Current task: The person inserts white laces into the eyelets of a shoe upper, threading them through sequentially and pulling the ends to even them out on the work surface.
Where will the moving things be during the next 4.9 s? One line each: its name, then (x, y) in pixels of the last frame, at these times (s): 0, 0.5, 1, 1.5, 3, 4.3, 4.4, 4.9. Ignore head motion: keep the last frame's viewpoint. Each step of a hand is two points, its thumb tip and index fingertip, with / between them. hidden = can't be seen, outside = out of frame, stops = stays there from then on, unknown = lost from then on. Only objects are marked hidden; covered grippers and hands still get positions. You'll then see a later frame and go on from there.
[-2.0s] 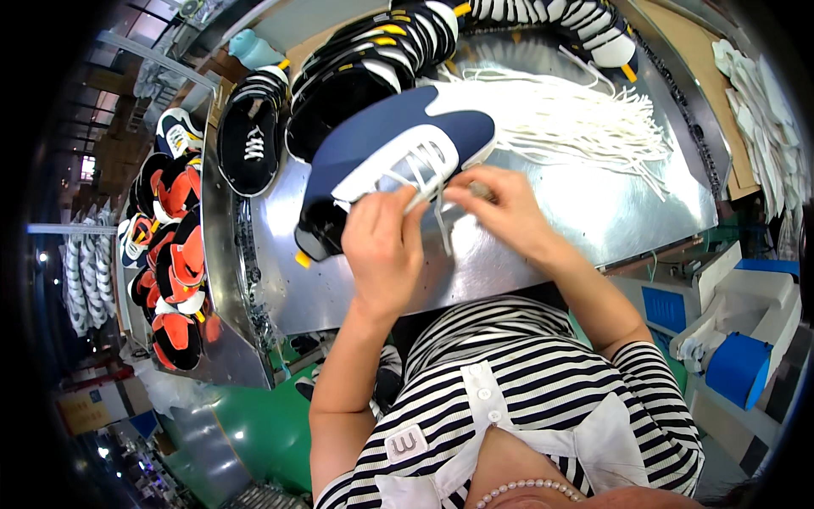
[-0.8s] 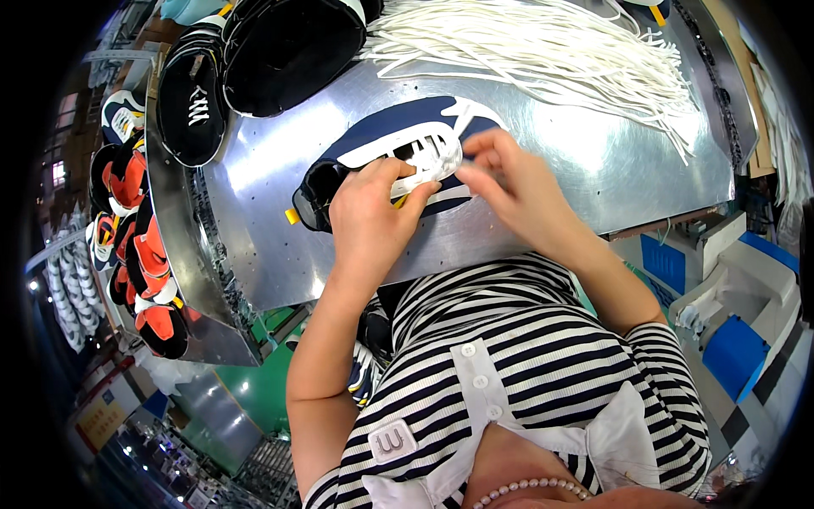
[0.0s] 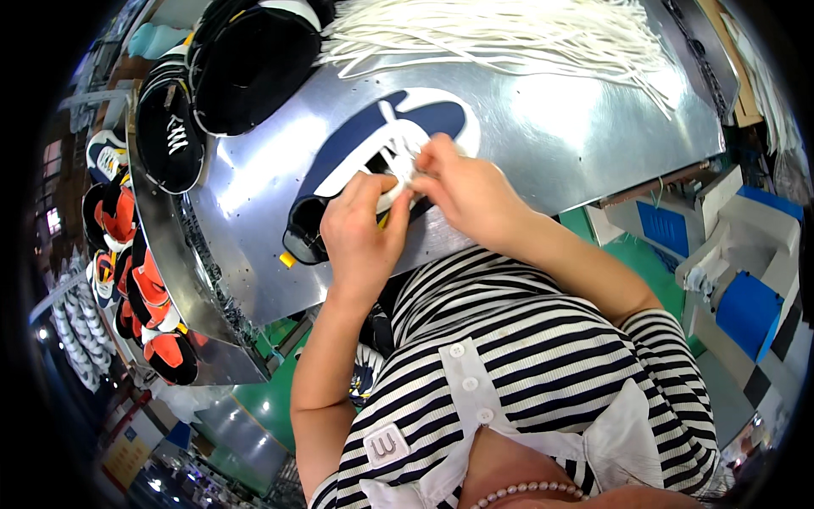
navy and white shoe upper: (379, 165) (394, 170) (395, 170) (373, 176) (373, 196) (378, 191) stops
white shoelace: (402, 150) (424, 162) (424, 158) (410, 176) (406, 188) (397, 191) (400, 191) (411, 193)
lacing hook tool: (422, 177) (450, 192) (459, 192) (507, 176) (392, 141) (443, 162) (434, 152) (431, 127)
left hand: (411, 197)/(397, 189) (423, 201)/(406, 192) (423, 200)/(408, 192) (406, 211)/(400, 204) (387, 179)/(347, 165) (374, 190)/(353, 173) (372, 191)/(350, 172) (387, 206)/(360, 167)
right hand: (421, 185)/(430, 167) (457, 202)/(453, 189) (460, 199)/(469, 186) (496, 191)/(498, 169) (379, 163)/(379, 153) (447, 176)/(438, 159) (447, 167)/(434, 148) (415, 143)/(403, 124)

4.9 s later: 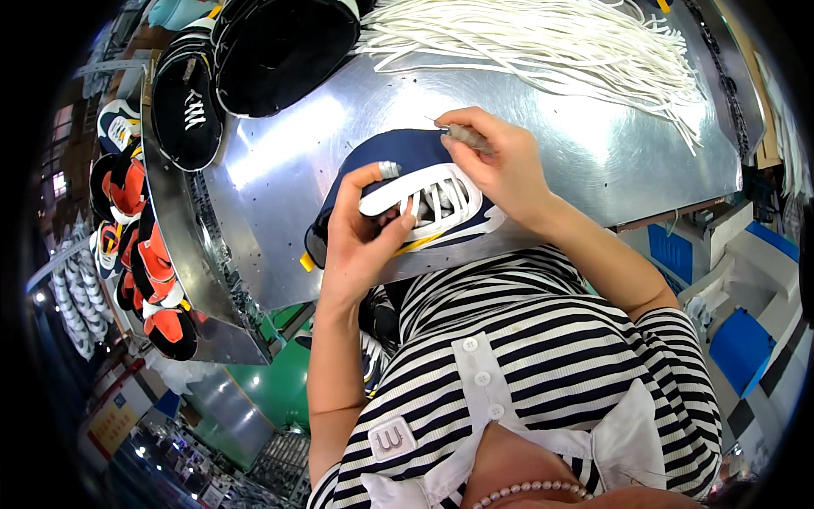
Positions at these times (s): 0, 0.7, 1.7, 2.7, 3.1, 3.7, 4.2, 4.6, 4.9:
navy and white shoe upper: (404, 195) (417, 166) (414, 185) (421, 196) (425, 202) (366, 219) (165, 151) (168, 134) (168, 134)
white shoelace: (438, 200) (433, 168) (431, 187) (458, 191) (446, 198) (392, 203) (170, 150) (166, 134) (166, 134)
lacing hook tool: (464, 135) (438, 221) (470, 198) (484, 139) (472, 152) (447, 152) (417, 80) (350, 202) (503, 105)
navy and white shoe upper: (286, 56) (286, 56) (286, 56) (286, 56) (286, 56) (286, 56) (286, 56) (299, 49) (240, 110)
white shoelace: hidden hidden hidden hidden hidden hidden (403, 68) (441, 142) (443, 165)
left hand: (412, 211)/(387, 168) (400, 162)/(378, 137) (431, 208)/(407, 195) (433, 249)/(416, 229) (417, 199)/(403, 185) (355, 265)/(356, 237) (213, 80)/(184, 81) (257, 94)/(243, 92) (182, 174)/(168, 175)
right hand: (446, 150)/(435, 128) (434, 228)/(421, 217) (450, 201)/(455, 185) (476, 146)/(479, 136) (475, 166)/(472, 152) (430, 165)/(430, 157) (421, 87)/(424, 80) (337, 222)/(332, 215) (501, 116)/(484, 110)

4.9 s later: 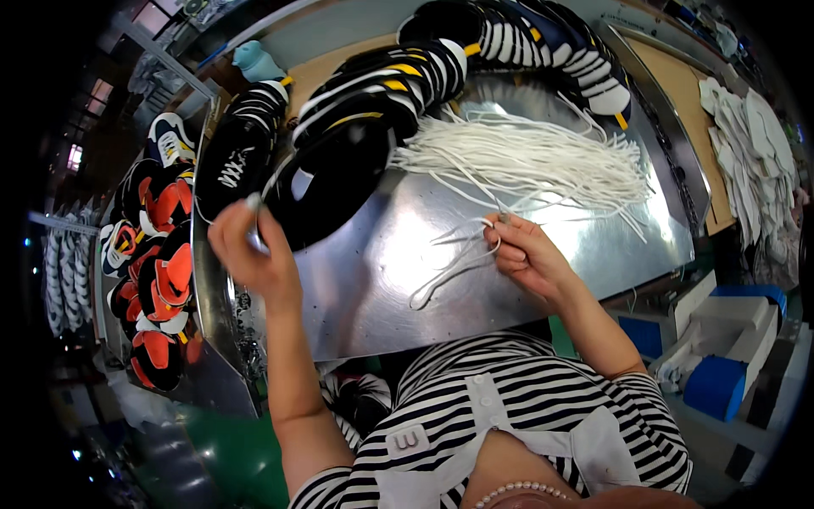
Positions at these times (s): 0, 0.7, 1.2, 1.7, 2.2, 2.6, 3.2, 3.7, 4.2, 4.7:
lacing hook tool: (501, 218) (579, 309) (418, 262) (441, 260) (446, 271) (448, 268) (445, 268) (471, 204) (494, 342) (443, 245)
navy and white shoe upper: (328, 181) (409, 256) (370, 307) (378, 262) (381, 275) (380, 275) (369, 287) (377, 259) (293, 194) (390, 275)
white shoelace: (455, 258) (503, 324) (449, 243) (449, 296) (449, 310) (448, 310) (447, 323) (441, 304) (368, 261) (448, 289)
left hand: (263, 209)/(255, 204) (427, 187)/(408, 140) (366, 269)/(389, 284) (388, 254)/(408, 252) (402, 270)/(404, 257) (408, 271)/(408, 257) (399, 288)/(403, 279) (401, 296)/(386, 285) (291, 249)/(278, 242) (403, 288)/(392, 270)
right hand: (499, 226)/(487, 221) (576, 338)/(550, 324) (405, 270)/(403, 270) (419, 268)/(419, 269) (430, 281)/(429, 273) (440, 271)/(438, 266) (452, 267)/(450, 253) (446, 215)/(452, 213) (486, 349)/(500, 344) (422, 259)/(422, 244)

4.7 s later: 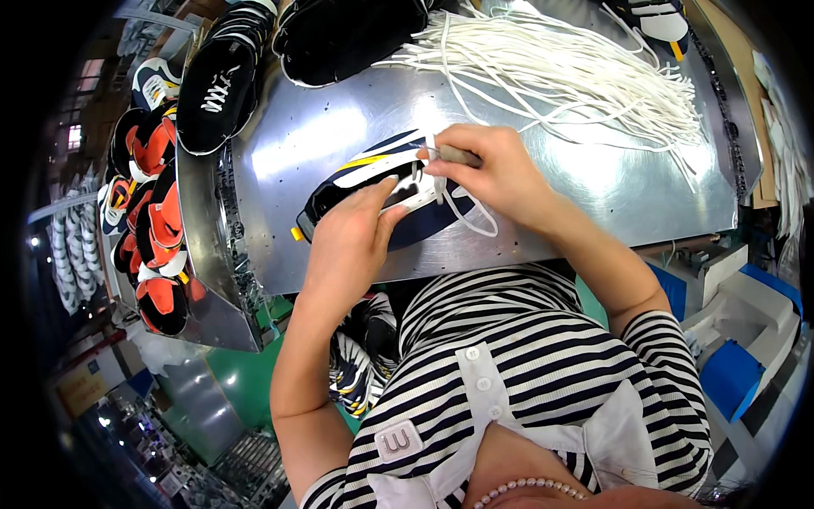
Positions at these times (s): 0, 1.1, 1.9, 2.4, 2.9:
lacing hook tool: (455, 155) hidden (500, 149) (501, 149) (556, 147)
navy and white shoe upper: (388, 191) (399, 194) (393, 189) (401, 189) (440, 183)
white shoelace: (460, 210) (430, 156) (459, 246) (466, 238) (301, 216)
left hand: (405, 207)/(393, 186) (428, 211)/(427, 191) (432, 214)/(432, 209) (416, 196)/(415, 194) (186, 257)/(183, 257)
right hand: (429, 171)/(430, 154) (439, 199)/(445, 184) (458, 180)/(479, 136) (468, 171)/(484, 146) (521, 169)/(529, 146)

